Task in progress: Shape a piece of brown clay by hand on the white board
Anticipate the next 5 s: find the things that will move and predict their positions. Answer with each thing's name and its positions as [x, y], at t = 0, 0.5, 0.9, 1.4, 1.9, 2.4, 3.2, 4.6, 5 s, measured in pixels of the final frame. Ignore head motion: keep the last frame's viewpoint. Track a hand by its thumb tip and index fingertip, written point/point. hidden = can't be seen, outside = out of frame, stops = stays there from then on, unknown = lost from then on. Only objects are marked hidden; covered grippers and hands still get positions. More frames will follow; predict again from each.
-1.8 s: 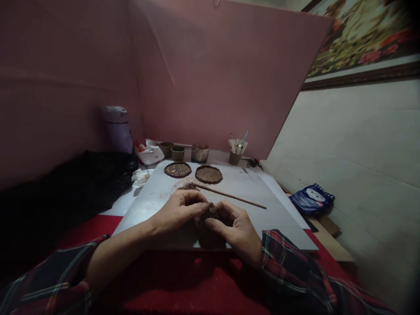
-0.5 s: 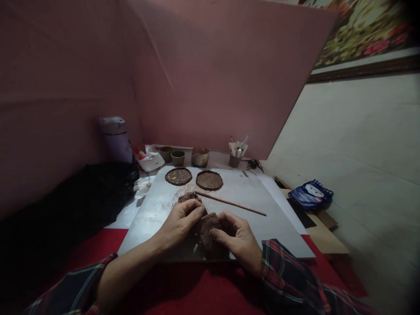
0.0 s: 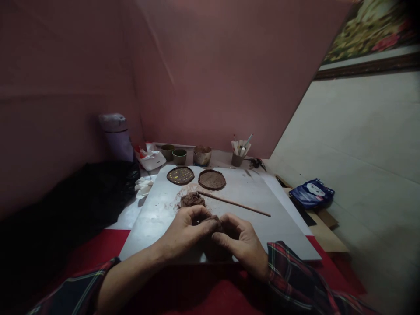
flat brown clay slab: [214, 240] [213, 237] [214, 236] [217, 236] [216, 236] [215, 236] [215, 234] [215, 234] [217, 231]
left hand: [219, 222]/[215, 226] [218, 219]/[213, 226] [217, 221]/[214, 224] [217, 223]/[216, 223] [216, 225]/[215, 222] [217, 224]/[213, 224] [217, 223]/[214, 221] [217, 216]/[216, 217] [212, 220]/[218, 211]
right hand: [211, 233]/[217, 234] [210, 234]/[215, 233] [212, 233]/[214, 232] [213, 231]/[217, 230] [214, 232]/[216, 230] [212, 236]/[214, 229] [215, 234]/[215, 227] [218, 226]/[215, 226] [220, 223]/[216, 222]

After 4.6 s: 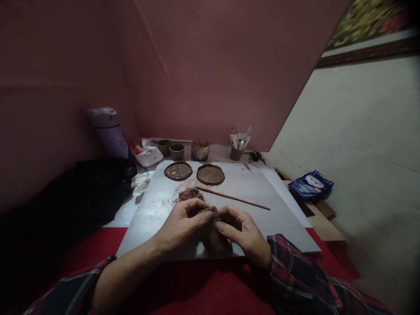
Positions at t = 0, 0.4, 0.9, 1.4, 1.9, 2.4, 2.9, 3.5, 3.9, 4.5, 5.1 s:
flat brown clay slab: [213, 230] [215, 227] [216, 228] [216, 229] [217, 227] [220, 224] [226, 214] [214, 216] [213, 221] stops
left hand: [215, 213]/[214, 213] [209, 216]/[215, 207] [208, 214]/[215, 206] [209, 212]/[212, 205] [206, 207]/[205, 203] [204, 203]/[204, 210] [205, 205]/[208, 213] [211, 209]/[215, 204] [213, 217]/[215, 209] [216, 220]/[216, 215] [212, 210]/[211, 215]
right hand: [216, 223]/[213, 222] [218, 219]/[214, 218] [219, 219]/[216, 219] [219, 218]/[215, 219] [222, 217]/[217, 218] [224, 215]/[220, 214] [228, 220]/[221, 212] [224, 207]/[221, 203] [222, 211]/[221, 213] [224, 207]/[219, 213] [227, 205]/[218, 214]

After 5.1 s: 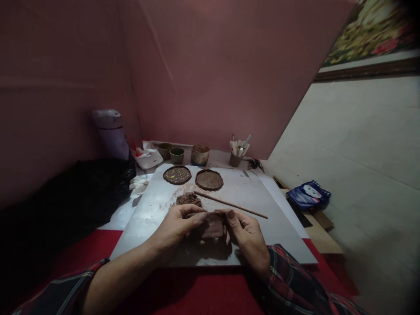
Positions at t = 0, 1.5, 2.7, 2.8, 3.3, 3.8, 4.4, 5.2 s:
flat brown clay slab: [210, 225] [210, 218] [211, 223] [212, 223] [212, 223] [216, 217] [216, 218] [215, 222]
left hand: [211, 216]/[209, 220] [212, 221]/[215, 211] [207, 213]/[208, 215] [207, 212]/[209, 216] [208, 211]/[207, 217] [209, 212]/[209, 215] [211, 213]/[208, 225] [215, 225]/[211, 232]
right hand: [226, 211]/[216, 220] [220, 215]/[217, 214] [218, 218]/[218, 216] [218, 218]/[218, 217] [220, 217]/[221, 217] [224, 213]/[225, 213] [221, 215]/[218, 216] [217, 219]/[213, 220]

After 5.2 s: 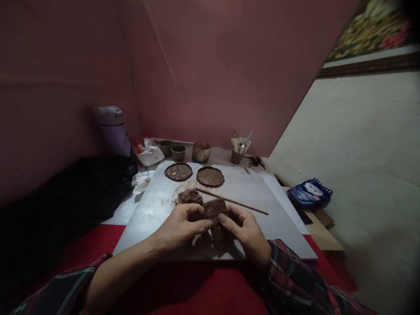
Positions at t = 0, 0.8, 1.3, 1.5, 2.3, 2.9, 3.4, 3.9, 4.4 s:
flat brown clay slab: [217, 218] [217, 231] [212, 236] [212, 237] [214, 223] [212, 218] [214, 220] [212, 222] [213, 224]
left hand: [216, 221]/[212, 227] [208, 223]/[214, 211] [201, 225]/[201, 227] [203, 231]/[202, 231] [201, 227]/[207, 224] [207, 227]/[213, 218] [209, 224]/[214, 211] [214, 223]/[211, 222] [213, 222]/[213, 224]
right hand: [219, 215]/[214, 216] [222, 213]/[220, 213] [219, 222]/[217, 224] [219, 225]/[221, 226] [222, 224]/[219, 220] [218, 218]/[215, 212] [219, 219]/[218, 217] [218, 223]/[216, 219] [217, 221]/[215, 221]

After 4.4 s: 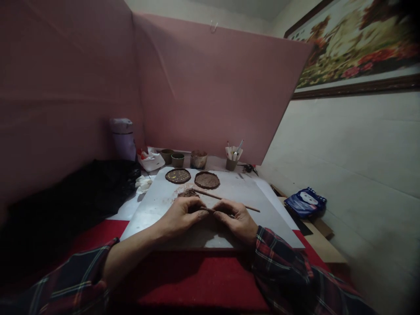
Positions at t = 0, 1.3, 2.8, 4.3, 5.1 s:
flat brown clay slab: [209, 215] [209, 220] [205, 205] [214, 212] [222, 185]
left hand: [209, 212]/[209, 215] [208, 210]/[207, 215] [205, 202]/[208, 201] [199, 189]/[200, 190] [200, 193]/[202, 200]

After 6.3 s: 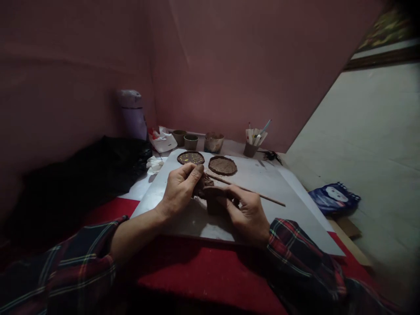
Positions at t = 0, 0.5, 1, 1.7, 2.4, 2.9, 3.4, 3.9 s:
flat brown clay slab: [218, 199] [226, 195] [227, 191] [222, 198] [224, 195] [222, 196] [220, 198] [223, 195]
left hand: [207, 166]/[203, 181] [215, 177]/[218, 182] [227, 206]/[230, 194] [226, 194]/[225, 197] [226, 189]/[226, 191] [220, 189]/[222, 196] [212, 199]/[217, 199] [208, 196]/[216, 197]
right hand: [220, 199]/[212, 194] [228, 189]/[223, 182] [232, 186]/[227, 183] [233, 187]/[232, 196] [238, 183]/[233, 192] [229, 192]/[227, 196] [228, 200]/[225, 197] [232, 197]/[227, 196]

